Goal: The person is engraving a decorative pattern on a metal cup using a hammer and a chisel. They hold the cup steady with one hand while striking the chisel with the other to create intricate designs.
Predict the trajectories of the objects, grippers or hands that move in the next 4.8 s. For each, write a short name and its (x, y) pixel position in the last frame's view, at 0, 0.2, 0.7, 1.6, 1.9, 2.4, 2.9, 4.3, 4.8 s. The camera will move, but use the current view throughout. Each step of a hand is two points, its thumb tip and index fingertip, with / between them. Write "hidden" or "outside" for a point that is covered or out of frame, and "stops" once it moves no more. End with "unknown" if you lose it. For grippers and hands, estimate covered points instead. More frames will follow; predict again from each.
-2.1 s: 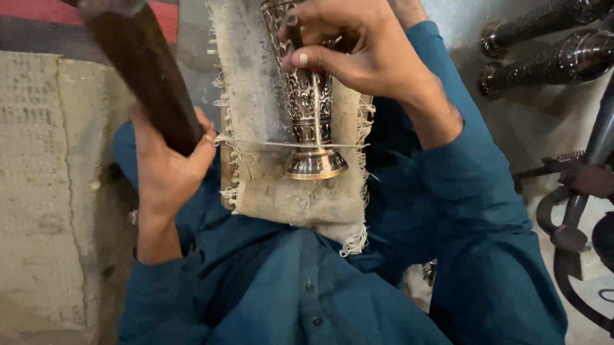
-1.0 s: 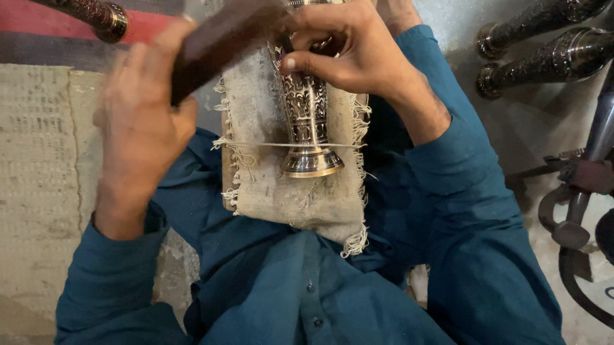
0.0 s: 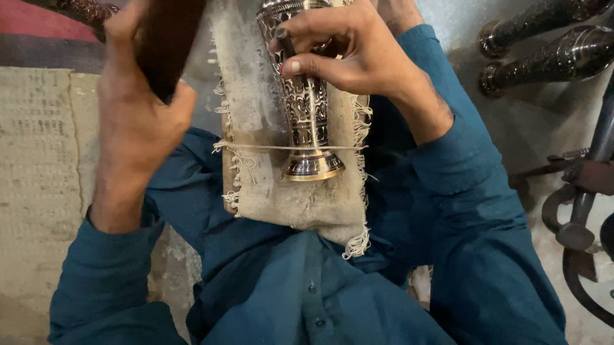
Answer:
dark wooden mallet stick: (168, 40) (178, 27) (224, 10) (156, 7) (171, 33) (166, 35) (40, 38) (74, 37) (45, 49)
small metal chisel: (287, 45) (290, 35) (296, 18) (265, 2) (232, 26) (223, 28) outside (124, 5) (119, 21)
left hand: (178, 84)/(162, 19) (183, 73)/(173, 8) (190, 66)/outside (164, 61)/outside (141, 88)/(121, 26) (135, 73)/(112, 9) (140, 73)/(78, 35) (89, 86)/(27, 36) (85, 84)/(32, 44)
right hand: (290, 70)/(285, 40) (292, 60)/(286, 28) (297, 42)/(289, 18) (267, 29)/outside (237, 46)/(229, 23) (231, 45)/(220, 25) (197, 21)/outside (130, 30)/(123, 3) (129, 43)/(116, 10)

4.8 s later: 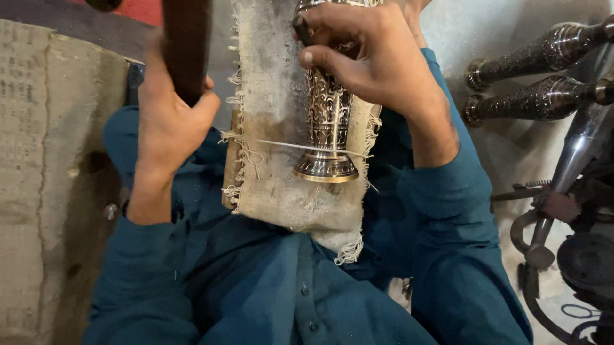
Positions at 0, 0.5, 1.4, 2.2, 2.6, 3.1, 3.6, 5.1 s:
dark wooden mallet stick: (187, 43) (218, 35) (202, 28) (272, 21) (290, 24) (213, 10) (342, 16) (424, 7)
small metal chisel: (304, 34) (296, 32) (310, 29) (343, 29) (358, 29) (413, 6) (447, 22) (460, 32)
left hand: (210, 84)/(180, 36) (202, 79)/(185, 26) (210, 75)/(193, 8) (239, 71)/outside (244, 73)/(262, 5) (288, 70)/(257, 12) (316, 70)/(336, 3) (373, 26)/outside
right hand: (303, 57)/(306, 23) (298, 53)/(300, 28) (313, 48)/(308, 9) (342, 54)/(354, 35) (356, 50)/(364, 35) (407, 27)/(404, 1) (439, 41)/(447, 14) (451, 52)/(461, 24)

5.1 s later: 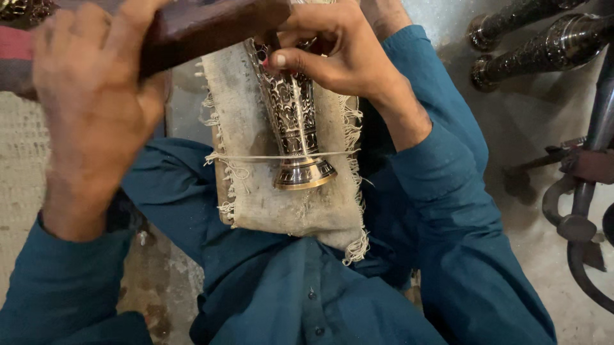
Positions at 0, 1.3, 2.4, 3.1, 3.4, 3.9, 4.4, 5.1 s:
dark wooden mallet stick: (197, 34) (189, 23) (100, 54) (21, 118) (79, 140) (76, 120) (67, 112) (103, 93)
small metal chisel: (273, 42) (270, 36) (265, 4) (131, 74) (110, 85) (120, 81) (119, 78) (124, 74)
left hand: (158, 65)/outside (138, 69)/outside (127, 94)/(81, 42) (117, 149)/(65, 124) (125, 174)/(82, 148) (120, 160)/(64, 129) (113, 146)/(34, 107) (113, 139)/(58, 95)
right hand: (275, 65)/(269, 34) (271, 50)/(267, 27) (270, 18)/(269, 21) (149, 94)/(124, 65) (127, 98)/(102, 76) (138, 93)/(113, 68) (138, 93)/(115, 70) (137, 85)/(117, 65)

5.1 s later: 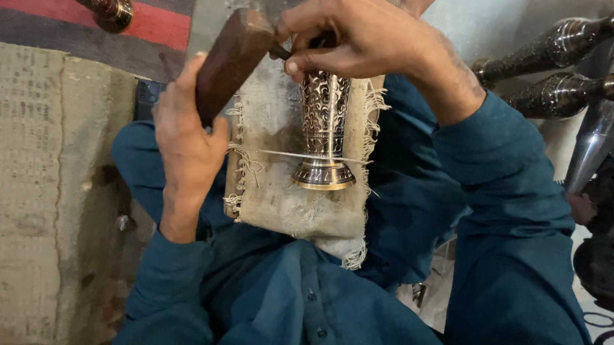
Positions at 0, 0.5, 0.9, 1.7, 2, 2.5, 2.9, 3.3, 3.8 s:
dark wooden mallet stick: (228, 67) (207, 58) (195, 55) (181, 73) (181, 88) (180, 92) (183, 90) (170, 95) (200, 88)
small metal chisel: (282, 53) (276, 45) (272, 45) (242, 50) (235, 59) (232, 63) (238, 57) (249, 63) (339, 2)
left hand: (215, 114)/(198, 62) (211, 103)/(183, 53) (206, 101)/(174, 47) (210, 120)/(166, 67) (209, 136)/(171, 91) (200, 127)/(155, 78) (197, 123)/(152, 82) (209, 118)/(168, 80) (198, 136)/(186, 92)
right hand: (292, 66)/(277, 44) (287, 65)/(276, 44) (283, 62)/(274, 42) (253, 63)/(235, 42) (250, 72)/(231, 53) (247, 77)/(226, 60) (251, 73)/(234, 51) (264, 78)/(247, 58) (337, 10)/(347, 20)

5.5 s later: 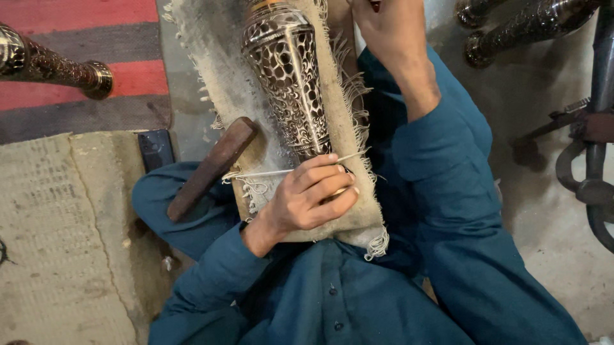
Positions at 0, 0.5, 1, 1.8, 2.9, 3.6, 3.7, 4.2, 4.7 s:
dark wooden mallet stick: (211, 168) (211, 168) (211, 168) (185, 158) hidden (82, 111) (112, 108) (108, 110) (81, 116)
small metal chisel: hidden hidden (351, 22) (239, 80) (200, 116) (215, 107) (217, 107) (218, 109) (224, 107)
engraved metal vase: (293, 94) (287, 94) (290, 96) (276, 121) stops
left hand: (352, 190)/(358, 190) (363, 191)/(372, 175) (357, 193)/(368, 190) (180, 190)/(170, 166) unknown

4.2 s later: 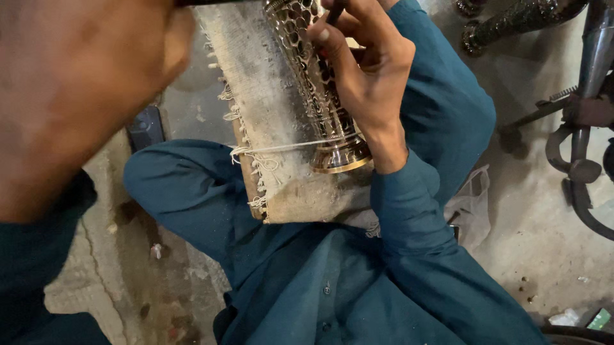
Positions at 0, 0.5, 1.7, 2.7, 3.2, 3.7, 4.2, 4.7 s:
dark wooden mallet stick: (211, 2) (180, 5) (178, 42) (191, 49) (161, 60) (173, 58) (197, 48) (163, 51)
small metal chisel: (334, 15) (337, 16) (343, 15) (294, 46) (303, 37) (305, 43) (303, 42) (310, 39)
left hand: (164, 27)/(146, 2) (170, 21)/(161, 4) (203, 71)/(179, 30) (146, 83)/(139, 41) (156, 89)/(132, 36) (170, 80)/(155, 59) (150, 81)/(147, 72) (150, 66)/(150, 64)
right hand: (322, 26)/outside (326, 27)/outside (337, 22)/outside (285, 57)/(280, 27) (294, 47)/(296, 24) (296, 52)/(302, 28) (297, 51)/(304, 13) (303, 49)/(305, 17)

